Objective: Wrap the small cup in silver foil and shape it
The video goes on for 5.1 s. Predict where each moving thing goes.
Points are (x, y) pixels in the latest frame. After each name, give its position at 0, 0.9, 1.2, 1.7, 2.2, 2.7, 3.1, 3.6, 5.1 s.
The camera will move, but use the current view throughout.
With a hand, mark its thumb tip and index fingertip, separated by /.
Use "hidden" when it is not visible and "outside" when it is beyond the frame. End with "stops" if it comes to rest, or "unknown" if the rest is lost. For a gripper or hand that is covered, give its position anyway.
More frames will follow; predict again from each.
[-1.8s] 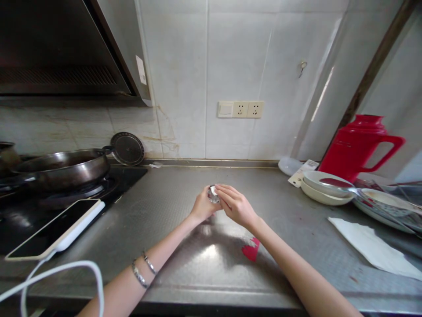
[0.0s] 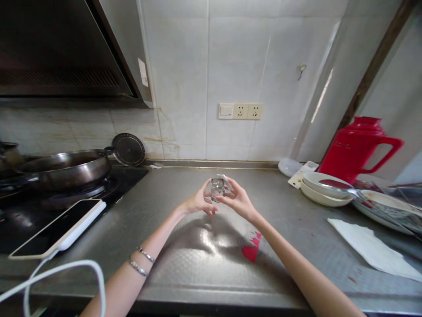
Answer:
small clear glass cup: (218, 188) (215, 194) (214, 193) (216, 198) (215, 196) (214, 193) (213, 191) (211, 189) (217, 197)
small folded white tissue: (224, 177) (219, 182) (218, 186) (215, 188) (212, 191) (212, 194) (210, 196) (206, 200) (221, 183)
left hand: (220, 211)/(216, 180) (226, 207)/(216, 185) (224, 206)/(214, 184) (223, 208)/(218, 185) (223, 208)/(216, 185) (225, 205)/(217, 192) (222, 202)/(215, 191) (217, 200)/(211, 192) (211, 183)/(224, 193)
right hand: (217, 198)/(220, 178) (226, 187)/(220, 187) (225, 191)/(218, 190) (223, 193)/(215, 190) (221, 198)/(212, 194) (221, 200)/(211, 196) (218, 202)/(209, 199) (213, 207)/(206, 205) (223, 187)/(219, 187)

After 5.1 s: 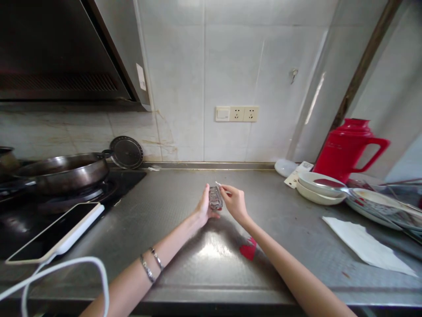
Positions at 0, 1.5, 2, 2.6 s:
small folded white tissue: (218, 184) (208, 199) (218, 202) (224, 193)
left hand: (209, 184)/(222, 194) (206, 190)/(213, 195) (211, 190)/(217, 195) (208, 186)/(223, 191)
right hand: (221, 188)/(217, 188) (215, 209)/(209, 207) (226, 215)/(216, 209) (231, 201)/(224, 195)

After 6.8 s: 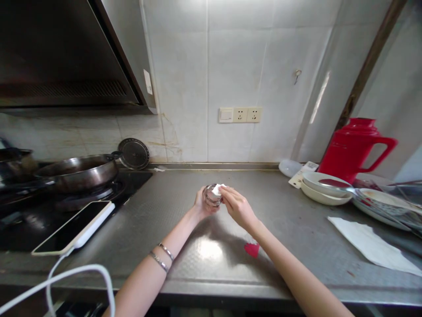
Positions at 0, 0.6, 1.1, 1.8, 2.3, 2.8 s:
small folded white tissue: (217, 190) (216, 182) (213, 185) (211, 192) (211, 193) (207, 199)
right hand: (224, 197)/(216, 190) (220, 186)/(215, 185) (219, 194)/(212, 190) (219, 200)/(209, 197) (218, 201)/(210, 198) (215, 204)/(206, 200)

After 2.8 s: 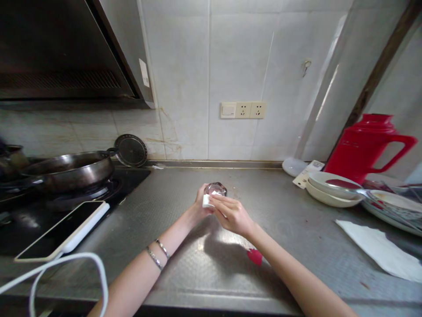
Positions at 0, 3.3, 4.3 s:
small folded white tissue: (207, 202) (216, 195) (216, 193)
right hand: (216, 207)/(206, 203) (221, 198)/(213, 192) (218, 204)/(209, 199)

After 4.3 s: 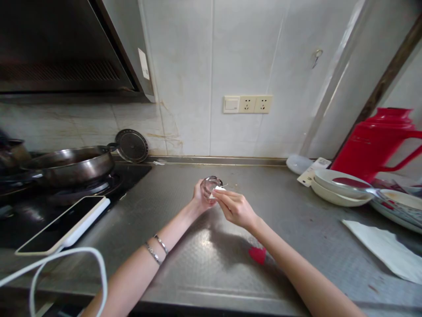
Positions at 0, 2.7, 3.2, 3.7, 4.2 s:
small clear glass cup: (211, 188) (220, 197) (223, 194) (222, 205) (220, 198)
small folded white tissue: (218, 190) (218, 189) (243, 171) (214, 192) (220, 186)
left hand: (206, 180)/(215, 184) (218, 182)/(225, 195) (221, 182)/(232, 193) (223, 186)/(231, 209) (219, 182)/(230, 200)
right hand: (220, 201)/(211, 197) (225, 200)/(214, 196) (245, 176)/(240, 169) (222, 199)/(212, 196) (230, 194)/(217, 191)

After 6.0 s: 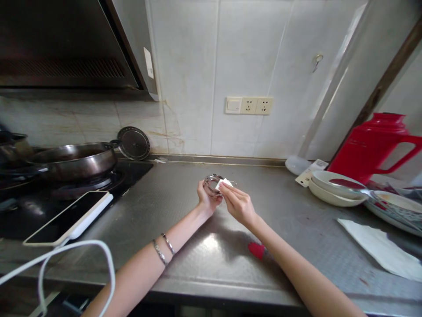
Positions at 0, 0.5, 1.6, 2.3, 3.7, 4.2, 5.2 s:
small clear glass cup: (214, 185) (221, 187) (229, 191) (231, 192) (229, 191) (235, 193) (231, 188)
small folded white tissue: (223, 184) (215, 187) (233, 180) hidden hidden hidden hidden
left hand: (207, 180)/(217, 184) (213, 180)/(221, 191) (233, 207)/(228, 175) (237, 209)/(226, 173) (239, 206)/(220, 173) (243, 209)/(233, 182) (238, 200)/(227, 178)
right hand: (225, 196)/(216, 187) (219, 199)/(210, 191) (236, 179)/(234, 184) (234, 179)/(226, 180) (235, 179)/(226, 179) (241, 177)/(231, 179) (237, 174)/(229, 177)

